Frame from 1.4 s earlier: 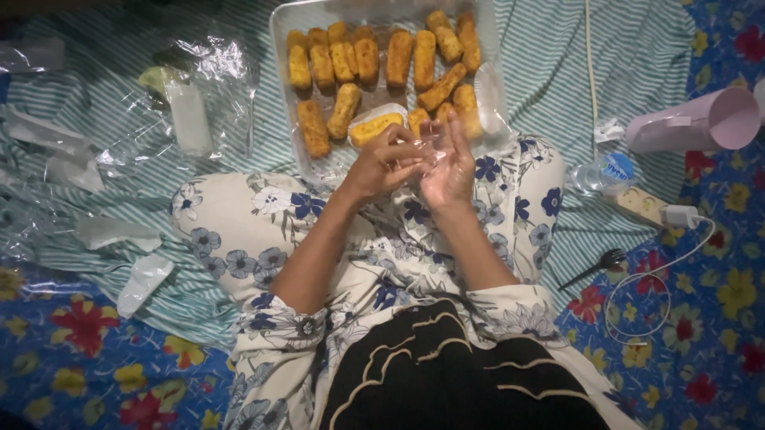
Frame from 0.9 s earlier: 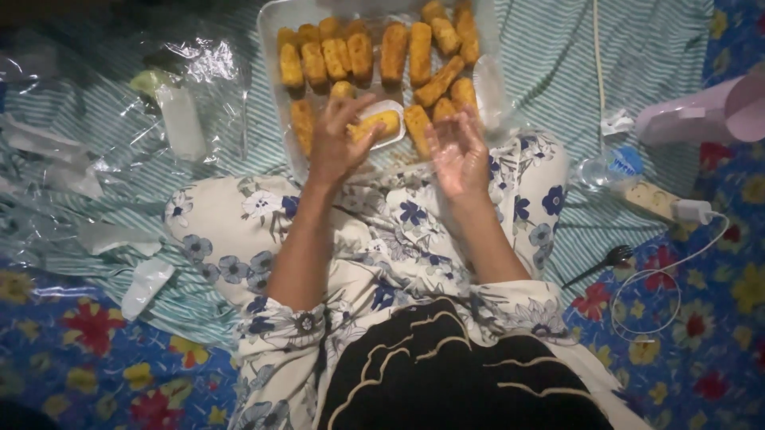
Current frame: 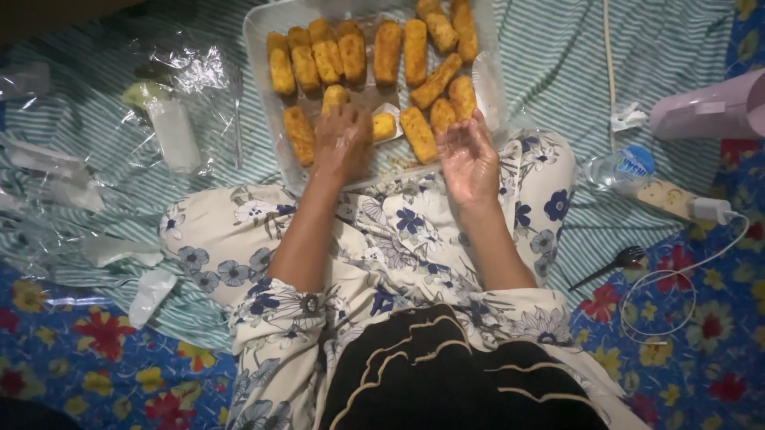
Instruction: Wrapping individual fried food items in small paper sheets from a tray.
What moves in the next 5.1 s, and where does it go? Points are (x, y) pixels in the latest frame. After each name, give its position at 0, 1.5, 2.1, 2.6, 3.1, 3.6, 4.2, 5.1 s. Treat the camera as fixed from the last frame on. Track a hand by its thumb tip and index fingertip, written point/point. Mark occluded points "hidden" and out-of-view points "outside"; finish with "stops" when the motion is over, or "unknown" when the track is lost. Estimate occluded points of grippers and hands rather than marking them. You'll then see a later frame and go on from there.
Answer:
fried roll in white paper liner: (373, 127) (398, 166) (408, 161) (408, 151) (403, 140) (412, 138) (411, 136) (404, 140)
small clear plastic bag: (461, 137) (501, 114) (483, 101) (471, 100) (460, 99) (471, 102) (446, 113) (437, 107)
left hand: (369, 144)/(367, 119) (393, 187)/(392, 161) (408, 184)/(403, 156) (410, 171)/(403, 144) (405, 160)/(396, 135) (400, 175)/(388, 144) (395, 180)/(383, 159) (380, 186)/(368, 177)
right hand: (474, 125)/(476, 112) (462, 118)/(472, 86) (446, 117)/(451, 91) (441, 113)/(434, 89) (404, 120)/(417, 85) (425, 111)/(434, 82) (390, 132)/(391, 110) (470, 90)/(430, 55)

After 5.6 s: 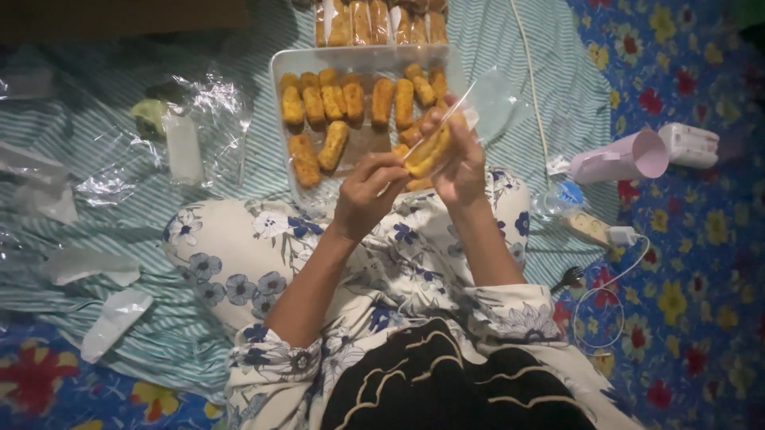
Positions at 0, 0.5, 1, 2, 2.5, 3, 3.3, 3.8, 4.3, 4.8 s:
fried roll in white paper liner: (435, 146) (434, 138) (434, 132) (434, 133) (434, 138) (435, 139) (434, 136) (436, 134) (452, 136) (417, 195)
small clear plastic bag: (459, 122) (448, 125) (437, 127) (434, 136) (434, 138) (435, 139) (434, 137) (436, 136) (449, 145) (417, 195)
left hand: (411, 173)/(409, 175) (406, 165)/(389, 153) (397, 152)/(385, 144) (414, 179)/(401, 148) (405, 172)/(404, 153) (409, 172)/(411, 152) (402, 168)/(402, 150) (405, 168)/(398, 157) (420, 200)/(411, 197) (413, 186)/(411, 160)
right hand: (453, 120)/(447, 95) (423, 135)/(426, 110) (401, 148)/(411, 119) (457, 131)/(419, 115) (432, 136)/(422, 110) (428, 135)/(428, 117) (410, 147)/(421, 125) (404, 151)/(418, 125) (432, 155)/(437, 135) (413, 225)/(405, 210)

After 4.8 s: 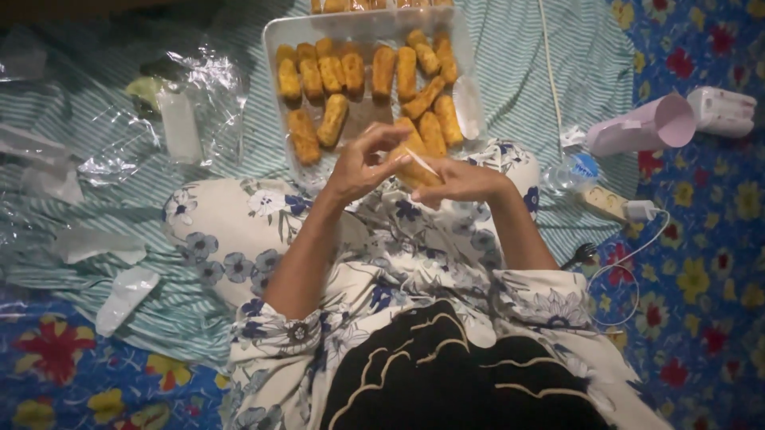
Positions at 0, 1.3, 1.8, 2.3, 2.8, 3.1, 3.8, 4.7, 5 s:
fried roll in white paper liner: (415, 168) (407, 158) (410, 155) (407, 159) (409, 164) (414, 155) (405, 159) (401, 154) (393, 144)
small clear plastic bag: (415, 168) (407, 158) (410, 155) (407, 159) (411, 165) (420, 159) (413, 164) (410, 160) (403, 151)
left hand: (411, 159)/(409, 131) (387, 133)/(385, 143) (387, 134)/(379, 143) (379, 136)/(370, 140) (379, 141)/(382, 144) (368, 154)/(377, 137) (404, 184)/(406, 136) (410, 174)/(404, 132) (402, 166)/(394, 128)
right hand: (409, 199)/(403, 184) (427, 151)/(439, 166) (430, 144)/(443, 161) (425, 150)/(440, 166) (428, 154)/(440, 167) (433, 147)/(437, 156) (424, 157)/(419, 155) (430, 157)/(426, 174) (441, 161)/(433, 183)

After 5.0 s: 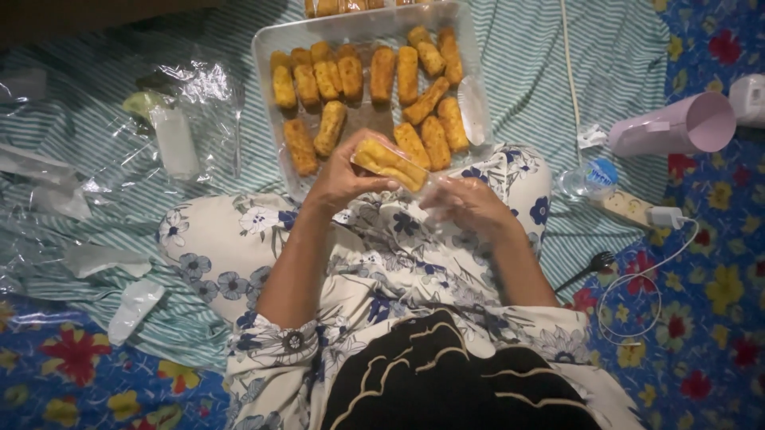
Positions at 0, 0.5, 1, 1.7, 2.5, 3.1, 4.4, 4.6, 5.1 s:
fried roll in white paper liner: (390, 164) (400, 178) (406, 192) (409, 192) (452, 144) (455, 127) (455, 134) (450, 137) (450, 138)
small clear plastic bag: (400, 171) (405, 181) (406, 192) (409, 195) (448, 149) (444, 135) (445, 141) stops
left hand: (399, 187)/(391, 145) (408, 201)/(403, 162) (413, 217)/(413, 177) (392, 171)/(394, 151) (391, 154)/(389, 141) (409, 169)/(405, 144) (414, 179)/(413, 156) (411, 178)/(413, 163) (414, 177)/(417, 173)
right hand: (442, 179)/(434, 201) (445, 180)/(441, 156) (404, 226)/(408, 169) (402, 236)/(401, 190) (441, 160)/(442, 143) (440, 153)/(454, 124) (433, 161)/(453, 134) (438, 155)/(451, 136) (415, 156)/(448, 135)

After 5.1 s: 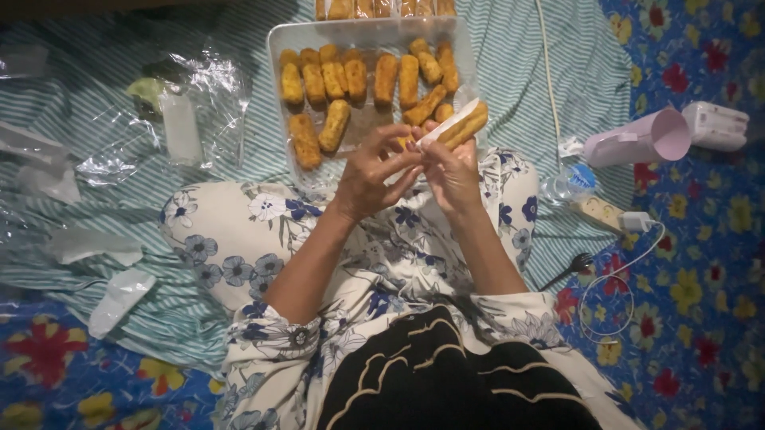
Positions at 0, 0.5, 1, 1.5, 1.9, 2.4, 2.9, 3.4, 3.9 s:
fried roll in white paper liner: (455, 128) (466, 126) (474, 128) (468, 124) (468, 126) (455, 130) (455, 131) (461, 130) (485, 125)
small clear plastic bag: (449, 133) (458, 131) (463, 134) (458, 131) (461, 132) (452, 133) (451, 134) (454, 135) (471, 132)
left hand: (421, 164)/(425, 159) (421, 160)/(410, 169) (412, 160)/(417, 135) (414, 160)/(417, 158) (422, 166)/(422, 151) (424, 167)/(420, 160) (420, 155)/(416, 159) (418, 159)/(414, 158) (403, 148)/(398, 142)
right hand: (423, 144)/(452, 127) (435, 143)/(462, 127) (444, 141)/(466, 127) (441, 137)/(461, 124) (436, 141)/(464, 125) (452, 137)/(455, 126) (423, 152)/(453, 129) (425, 147)/(461, 127) (447, 138)/(483, 120)

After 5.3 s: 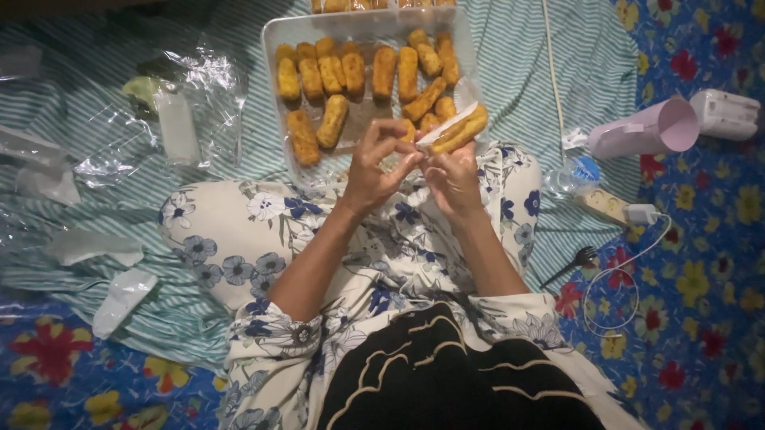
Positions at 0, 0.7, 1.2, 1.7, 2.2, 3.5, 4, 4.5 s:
fried roll in white paper liner: (455, 130) (459, 131) (471, 127) (455, 132) (447, 138) (439, 137) (429, 147) (433, 143)
small clear plastic bag: (451, 134) (451, 135) (461, 134) (450, 137) (444, 142) (438, 139) stops
left hand: (419, 155)/(415, 153) (412, 150)/(403, 143) (415, 155)/(404, 128) (411, 157)/(408, 148) (415, 159)/(414, 158) (416, 156)/(414, 141) (422, 158)/(421, 145) (424, 170)/(416, 132)
right hand: (423, 157)/(452, 122) (422, 163)/(453, 130) (432, 160)/(470, 125) (454, 129)/(447, 121) (444, 140)/(438, 134) (421, 162)/(430, 138) (407, 196)/(422, 149) (410, 192)/(424, 132)

